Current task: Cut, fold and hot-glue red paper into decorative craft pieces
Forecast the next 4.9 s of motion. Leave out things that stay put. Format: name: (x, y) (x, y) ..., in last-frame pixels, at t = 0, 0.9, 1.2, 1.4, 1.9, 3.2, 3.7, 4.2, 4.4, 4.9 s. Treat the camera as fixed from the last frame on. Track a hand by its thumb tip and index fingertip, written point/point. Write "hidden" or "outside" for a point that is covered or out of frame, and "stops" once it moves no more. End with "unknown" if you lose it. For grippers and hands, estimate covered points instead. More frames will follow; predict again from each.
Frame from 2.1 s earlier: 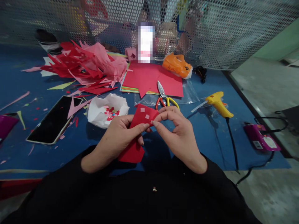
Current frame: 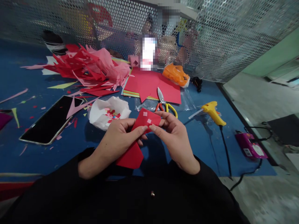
red notched paper cutout: (139, 134) (139, 135) (139, 136) (139, 138) (152, 132) (148, 136) (146, 132) (140, 127) stops
yellow hot glue gun: (213, 112) (213, 112) (213, 112) (213, 112) (213, 112) (214, 111) (225, 109) (162, 149) (160, 150) (157, 148)
small pink paper square: hidden (154, 126) (153, 128) (153, 130) (172, 136) (162, 152) (156, 146) hidden hidden hidden
left hand: (151, 127)/(148, 131) (150, 127)/(147, 133) (149, 128)/(146, 135) (150, 129)/(147, 135) (136, 130)/(137, 118) (133, 126)/(132, 125) (132, 129)/(131, 123) (127, 124)/(127, 122) (127, 125)/(126, 123) (128, 125)/(127, 125)
right hand: (150, 125)/(155, 114) (160, 118)/(159, 111) (152, 125)/(155, 113) (164, 116)/(166, 107) (170, 117)/(170, 113) (208, 116)/(212, 117) (208, 113)/(207, 109) (148, 147)/(149, 145) (149, 147)/(149, 145) (146, 146)/(150, 146)

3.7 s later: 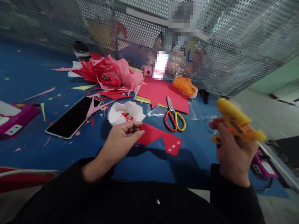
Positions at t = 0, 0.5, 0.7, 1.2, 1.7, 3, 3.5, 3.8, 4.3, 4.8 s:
red notched paper cutout: (160, 136) (155, 130) stops
yellow hot glue gun: (236, 121) (175, 153) (172, 154) (169, 151) stops
left hand: (148, 131)/(145, 126) (144, 127)/(142, 125) stops
right hand: (219, 124)/(218, 121) (163, 150)/(164, 148) (163, 151)/(163, 149) (160, 150)/(163, 150) stops

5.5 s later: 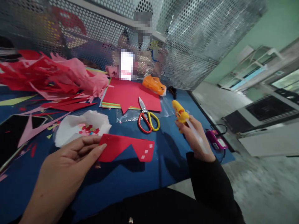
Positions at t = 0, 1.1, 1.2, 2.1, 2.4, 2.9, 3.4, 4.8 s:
red notched paper cutout: (127, 145) (127, 154) (120, 159) (99, 165) (96, 165) (95, 166) (98, 164) (132, 142)
yellow hot glue gun: (183, 117) (186, 124) stops
small pink paper square: (143, 157) (139, 171) (131, 175) (105, 185) (101, 185) (99, 187) (105, 186) (145, 160)
left hand: (106, 145)/(102, 140) (103, 153)/(103, 147) (95, 159)/(96, 152) (73, 160)/(78, 153) (72, 161)/(77, 153) (72, 160)/(78, 152) (73, 160)/(78, 152) (116, 143)/(109, 145)
right hand: (175, 120)/(174, 115) (182, 128)/(189, 122) (181, 132)/(189, 122) (88, 126)/(88, 131) (89, 124)/(93, 129) (86, 125)/(94, 130) (88, 124)/(87, 126) (135, 134)/(131, 137)

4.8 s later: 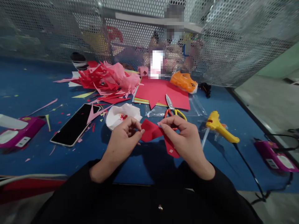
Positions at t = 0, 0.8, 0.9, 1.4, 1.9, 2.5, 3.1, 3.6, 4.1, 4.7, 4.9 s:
red notched paper cutout: (159, 132) (158, 137) (158, 138) (158, 138) (159, 139) (159, 141) (160, 139) (163, 139) (160, 137) (156, 137) (161, 138)
small pink paper square: (171, 151) hidden hidden hidden (170, 159) (163, 165) (164, 165) (171, 165) (172, 160) (169, 160) (169, 161)
small pink paper square: (159, 124) (152, 133) (151, 133) (150, 133) (156, 134) (157, 134) (158, 133) (158, 132) (157, 133) stops
left hand: (146, 131)/(140, 131) (149, 134)/(150, 134) (150, 135)/(149, 135) (150, 134)/(150, 136) (147, 132)/(147, 134) (142, 129)/(143, 130) (115, 112)/(119, 109) (147, 131)/(143, 127) (153, 136)/(155, 137) (152, 136)/(153, 140) (152, 134)/(152, 138)
right hand: (162, 124)/(159, 127) (155, 132)/(152, 135) (154, 133)/(151, 136) (154, 133)/(151, 136) (158, 132)/(156, 135) (159, 132)/(157, 136) (161, 131)/(159, 136) (161, 131)/(160, 135) (161, 130)/(158, 135) (157, 132)/(153, 136) (160, 129)/(156, 132)

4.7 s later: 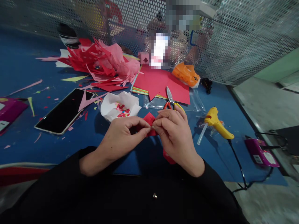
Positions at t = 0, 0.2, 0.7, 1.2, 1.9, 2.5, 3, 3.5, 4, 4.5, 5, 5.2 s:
red notched paper cutout: (155, 129) (160, 130) (160, 130) (161, 131) (159, 134) (152, 134) (152, 134) (151, 134) (156, 134) (153, 137) (153, 137) (156, 136)
small pink paper square: (168, 153) (167, 153) (167, 154) (168, 153) (166, 158) hidden hidden hidden (161, 158) (161, 160) (163, 161) (167, 161)
small pink paper square: (157, 123) (157, 122) (152, 127) (156, 126) (154, 126) (147, 123) (147, 122) (147, 122) (146, 121) (146, 122) stops
left hand: (151, 128)/(152, 132) (151, 126)/(151, 129) (152, 128)/(152, 130) (150, 125)/(151, 129) (145, 120)/(145, 121) (145, 122)/(145, 122) (147, 122)/(146, 123) (148, 123)/(146, 124) (147, 121)/(145, 121) (149, 122)/(144, 127) (150, 124)/(145, 129) (149, 120)/(144, 133)
right hand: (157, 124)/(152, 128) (160, 121)/(156, 124) (156, 126)/(155, 129) (160, 124)/(158, 128) (158, 125)/(156, 129) (152, 123)/(151, 126) (152, 122)/(151, 125) (151, 122)/(150, 127) (154, 125)/(154, 118) (153, 128)/(150, 119) (154, 128)/(152, 120) (156, 126)/(154, 119)

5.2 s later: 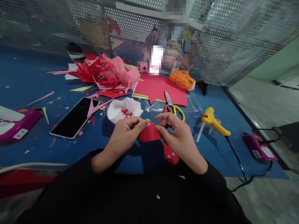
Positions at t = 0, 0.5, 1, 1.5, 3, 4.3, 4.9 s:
red notched paper cutout: (158, 135) (158, 137) (161, 128) (160, 121) (155, 115) stops
yellow hot glue gun: (214, 121) (214, 121) (214, 121) (213, 120) (164, 139) stops
small pink paper square: (169, 156) (169, 159) (170, 145) (170, 135) (166, 126) stops
small pink paper square: (149, 124) (147, 120) (145, 117) (142, 112) stops
left hand: (152, 121)/(148, 132) (151, 122)/(147, 132) (153, 125)/(148, 129) (150, 120)/(148, 123) (145, 120)/(147, 116) stops
right hand: (158, 127)/(155, 120) (159, 127)/(155, 121) (196, 118)/(193, 105) (214, 124)/(214, 121) (158, 139)/(160, 141) (158, 139)/(163, 143) (158, 136)/(164, 144)

